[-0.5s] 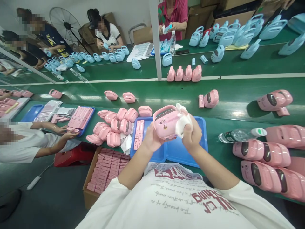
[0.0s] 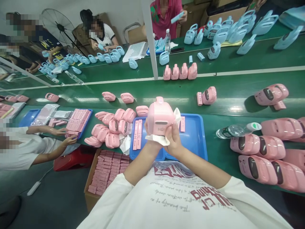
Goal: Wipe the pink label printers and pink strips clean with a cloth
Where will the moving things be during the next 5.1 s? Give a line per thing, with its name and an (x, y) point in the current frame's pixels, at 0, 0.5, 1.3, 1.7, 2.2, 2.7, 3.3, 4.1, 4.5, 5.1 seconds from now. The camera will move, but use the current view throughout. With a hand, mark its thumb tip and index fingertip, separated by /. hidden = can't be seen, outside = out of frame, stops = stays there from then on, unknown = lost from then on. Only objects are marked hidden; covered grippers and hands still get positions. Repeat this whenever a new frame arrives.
pink label printer: (160, 118) (166, 117) (194, 128) (200, 113) (178, 93) (175, 96) (181, 96) stops
white cloth: (167, 132) (163, 133) (201, 130) (207, 116) (180, 98) (180, 98) (192, 118) (191, 119) (187, 126) (193, 124)
pink strip: (177, 122) (177, 122) (177, 122) (175, 118) (167, 97) (172, 100) stops
pink strip: (140, 127) (140, 127) (140, 127) (140, 127) (140, 127) (139, 126) (157, 124) (180, 139) (178, 146) (177, 140)
right hand: (161, 138)/(167, 130) (164, 134)/(171, 117) (202, 131)/(204, 131) (207, 116)/(211, 117) (179, 98)/(183, 98) (180, 99)/(182, 97) (195, 113)/(193, 114) (200, 111)/(190, 113) (194, 126)/(183, 125) (190, 132)/(178, 124)

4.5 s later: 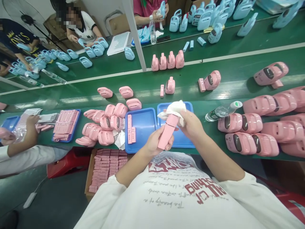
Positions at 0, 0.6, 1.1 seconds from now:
white cloth: (174, 111) (180, 107) (182, 131)
pink strip: (168, 131) (166, 126) (154, 116)
left hand: (166, 125)/(175, 133) (147, 116)/(173, 121) (156, 116)/(160, 116)
right hand: (181, 109)/(171, 110) (177, 115)/(166, 110) (188, 127)/(175, 126)

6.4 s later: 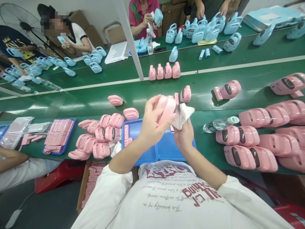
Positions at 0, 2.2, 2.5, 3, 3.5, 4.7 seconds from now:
white cloth: (183, 115) (189, 117) (197, 117) (166, 138) (167, 140) (286, 120)
pink label printer: (166, 110) (177, 135) (167, 125) (157, 121) (164, 124) (172, 144)
clear plastic bottle with green label: (220, 125) (220, 125) (220, 125) (220, 125) (220, 125) (247, 126)
left hand: (175, 115)/(170, 116) (176, 158)/(165, 124) (169, 145)/(156, 113) (160, 131)/(156, 115) (165, 139)/(157, 118) (158, 151)/(170, 142)
right hand: (179, 119)/(175, 114) (181, 155)/(183, 115) (196, 128)/(192, 111) (167, 145)/(158, 133) (173, 145)/(165, 132) (295, 123)/(290, 116)

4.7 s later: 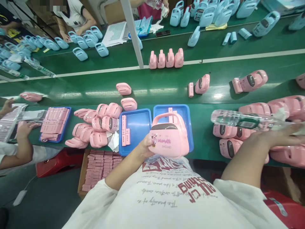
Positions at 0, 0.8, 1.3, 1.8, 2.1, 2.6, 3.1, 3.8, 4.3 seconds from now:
white cloth: (285, 116) (295, 122) (232, 115) (183, 124) (172, 119) (196, 113) (167, 124) (176, 125) (187, 118)
pink label printer: (169, 135) (168, 137) (166, 136) (166, 133) (160, 131) (160, 132) (162, 134) (164, 136) (165, 135)
clear plastic bottle with green label: (245, 120) (249, 120) (223, 122) stops
left hand: (154, 142)/(167, 134) (159, 153)/(161, 124) (159, 155)/(159, 124) (166, 150)/(157, 122) (164, 149)/(152, 123) (156, 150)/(152, 124) unknown
right hand: (294, 119)/(290, 112) (293, 115)/(292, 108) (234, 116)/(232, 118) (188, 135)/(185, 121) (177, 135)/(171, 118) (207, 114)/(201, 107) (171, 150)/(164, 136) (185, 146)/(175, 136) (194, 130)/(190, 121)

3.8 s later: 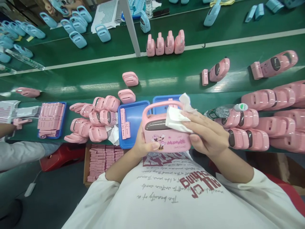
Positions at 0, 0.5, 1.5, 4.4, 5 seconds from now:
white cloth: (179, 116) (191, 107) (272, 115) hidden (253, 97)
pink label printer: (165, 128) (166, 127) (153, 128) (136, 111) (149, 103)
left hand: (160, 145)/(158, 118) (158, 145)/(155, 116) (151, 135)/(148, 123) (123, 112)/(141, 107) (138, 115)/(139, 97)
right hand: (189, 138)/(178, 128) (198, 121)/(194, 111) (269, 117)/(271, 115) unknown

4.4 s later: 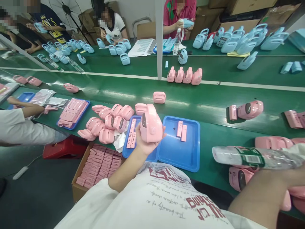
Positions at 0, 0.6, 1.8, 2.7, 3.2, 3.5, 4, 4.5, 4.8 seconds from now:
white cloth: hidden (268, 140) (195, 149) (190, 141) (205, 134) (210, 132) (221, 126) (226, 118) (229, 112)
pink label printer: (151, 123) (167, 120) (173, 126) (175, 128) (173, 125) (181, 127) (201, 125) (214, 114) (211, 107)
left hand: (141, 121)/(156, 121) (158, 128)/(158, 113) (165, 134)/(165, 118) (177, 147)/(159, 121) (161, 128)/(164, 117) (171, 132)/(172, 121) (176, 131)/(172, 125) (180, 132)/(176, 122) (178, 128)/(178, 124)

